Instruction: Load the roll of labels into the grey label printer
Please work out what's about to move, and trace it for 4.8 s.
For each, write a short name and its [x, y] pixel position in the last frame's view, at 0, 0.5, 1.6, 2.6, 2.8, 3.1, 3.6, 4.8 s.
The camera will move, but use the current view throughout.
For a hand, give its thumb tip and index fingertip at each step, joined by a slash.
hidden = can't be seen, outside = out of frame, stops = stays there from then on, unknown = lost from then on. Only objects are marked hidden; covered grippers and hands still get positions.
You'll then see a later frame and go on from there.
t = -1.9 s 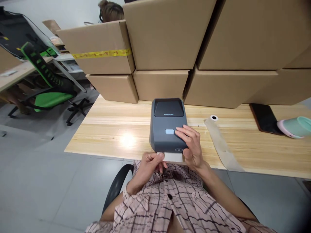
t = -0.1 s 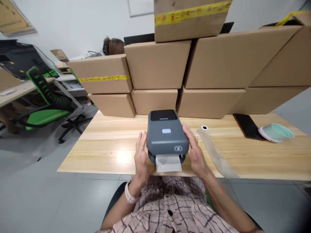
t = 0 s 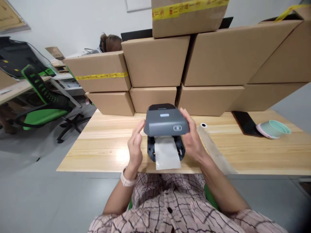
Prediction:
grey label printer: [166, 131] [163, 121] [164, 120] stops
large white label roll: [167, 151] [167, 151] [192, 112] [185, 119] stops
small white label roll: [203, 127] [203, 127] [203, 127] [200, 126] [164, 132] [160, 133] [161, 136] [163, 135]
left hand: [140, 134]/[144, 123] [154, 135]/[147, 118] [153, 135]/[150, 117] [154, 135]/[151, 117] [153, 135]/[150, 117] [154, 135]/[151, 117] [156, 134]/[151, 117] [158, 132]/[152, 118]
right hand: [185, 134]/[181, 110] [169, 79]/[176, 58] [192, 116]/[187, 94] [193, 129]/[185, 125] [165, 134]/[158, 128] [160, 136]/[154, 130] [164, 150]/[160, 146] [164, 158]/[159, 153]

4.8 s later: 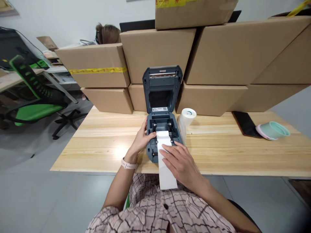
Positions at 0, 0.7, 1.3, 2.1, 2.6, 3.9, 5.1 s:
grey label printer: [163, 116] [169, 133] [164, 135] [164, 137] [169, 134] [164, 116] [164, 116]
small white label roll: [163, 135] [168, 177] [168, 177] [168, 177] [168, 177] [162, 135] [205, 132]
left hand: [158, 132]/[151, 116] [132, 135]/[128, 120] [157, 142]/[146, 126] [156, 166]/[155, 180] [138, 132]/[138, 130] [152, 133]/[146, 116] [153, 131]/[146, 116]
right hand: [164, 160]/[159, 154] [196, 117]/[176, 104] [178, 147]/[171, 134] [170, 151]/[165, 143] [182, 147]/[176, 118] [165, 137]/[159, 132] [189, 119]/[182, 111]

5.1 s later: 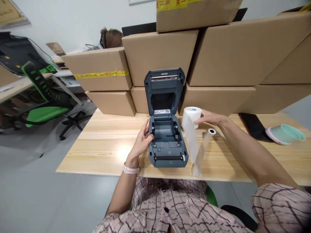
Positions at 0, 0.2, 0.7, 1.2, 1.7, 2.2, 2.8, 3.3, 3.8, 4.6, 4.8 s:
grey label printer: [166, 118] [166, 118] [166, 117] [165, 117] [166, 117] [166, 116] [165, 118] [167, 139] stops
large white label roll: [191, 118] [181, 114] [163, 131] [163, 131] [164, 131] [164, 131] [170, 169] stops
left hand: [155, 134]/[148, 117] [155, 134]/[148, 117] [154, 133]/[147, 117] [154, 133]/[149, 117] [154, 133]/[152, 119] [156, 134]/[152, 121] [164, 153]/[151, 133] [145, 148]/[137, 131] [156, 151]/[144, 133] [165, 169]/[168, 180] [167, 169]/[169, 178]
right hand: [193, 122]/[184, 112] [185, 126]/[174, 113] [164, 140]/[162, 127] [168, 166]/[159, 154] [165, 168]/[158, 154] [164, 179]/[158, 154] [182, 62]/[173, 61] [187, 149]/[173, 137] [183, 158]/[173, 146] [183, 157]/[173, 146] [179, 159]/[170, 145]

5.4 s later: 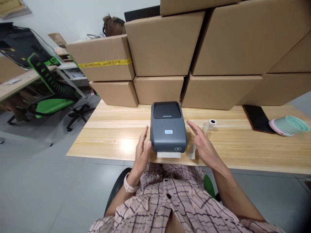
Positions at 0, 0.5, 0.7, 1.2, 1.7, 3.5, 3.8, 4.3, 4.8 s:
grey label printer: [168, 127] [170, 124] [169, 118] [167, 108] [167, 110] [169, 108] stops
large white label roll: [169, 155] [169, 155] [169, 155] [169, 155] [164, 120] [197, 110] stops
small white label roll: [212, 124] [212, 124] [212, 124] [212, 124] [212, 124] [164, 121] [165, 126] [165, 122] [163, 124]
left hand: [149, 140]/[147, 127] [141, 133]/[148, 117] [146, 112]/[146, 100] [157, 125]/[152, 107] [153, 126]/[154, 111] [154, 126]/[154, 111] [155, 125]/[155, 111] [154, 125]/[154, 111] [158, 125]/[155, 111]
right hand: [193, 138]/[186, 122] [199, 133]/[187, 110] [186, 102]/[187, 80] [175, 77]/[187, 52] [164, 128]/[151, 110] [162, 124]/[157, 117] [161, 128]/[156, 117] [179, 171]/[163, 141] [172, 153]/[159, 146]

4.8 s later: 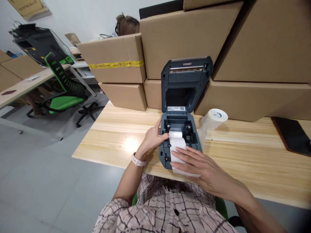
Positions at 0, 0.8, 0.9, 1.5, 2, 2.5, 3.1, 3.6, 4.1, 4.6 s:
grey label printer: [181, 115] [181, 115] [181, 116] [182, 121] [187, 142] [182, 140] [183, 145] [190, 146] [183, 121] [181, 118]
small white label roll: [176, 135] [177, 135] [178, 136] [182, 144] [182, 144] [182, 144] [184, 190] [188, 167] [188, 167] [179, 137]
left hand: [168, 134]/[165, 117] [171, 133]/[164, 118] [171, 132]/[161, 117] [179, 170]/[158, 139] [151, 147]/[143, 124] [175, 151]/[158, 130] [182, 185]/[178, 190] [148, 153]/[152, 159] [173, 132]/[165, 116] [172, 134]/[164, 116]
right hand: [185, 172]/[170, 163] [191, 168]/[172, 162] [191, 170]/[171, 162] [240, 71]/[241, 43] [234, 132]/[206, 114] [199, 157]/[187, 150] [193, 160]/[182, 149] [212, 182]/[209, 143] [211, 77]/[215, 51] [176, 131]/[178, 135]

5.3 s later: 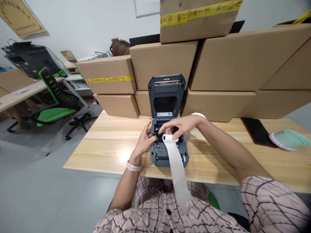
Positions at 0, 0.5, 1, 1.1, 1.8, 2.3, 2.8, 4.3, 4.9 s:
grey label printer: [168, 121] [168, 122] [167, 121] [167, 122] [168, 121] [168, 120] [168, 121] [167, 121] [170, 130]
large white label roll: [198, 118] [198, 118] [198, 118] [197, 124] [165, 134] [164, 134] [163, 134] [166, 133] [167, 134]
small white label roll: [170, 138] [221, 149] [216, 144] [216, 144] [216, 144] [216, 144] [216, 144] [216, 144] hidden
left hand: [158, 137]/[152, 120] [158, 137]/[154, 120] [158, 137]/[155, 120] [157, 137]/[155, 119] [157, 136]/[150, 120] [156, 136]/[150, 120] [157, 136]/[152, 119] [163, 148]/[151, 133] [155, 150]/[143, 135]
right hand: [173, 141]/[160, 134] [219, 153]/[216, 147] [211, 127]/[206, 116] [201, 127]/[195, 115] [166, 142]/[165, 130] [164, 144]/[164, 132] [163, 145]/[158, 134] [178, 200]/[161, 156] [202, 98]/[178, 90]

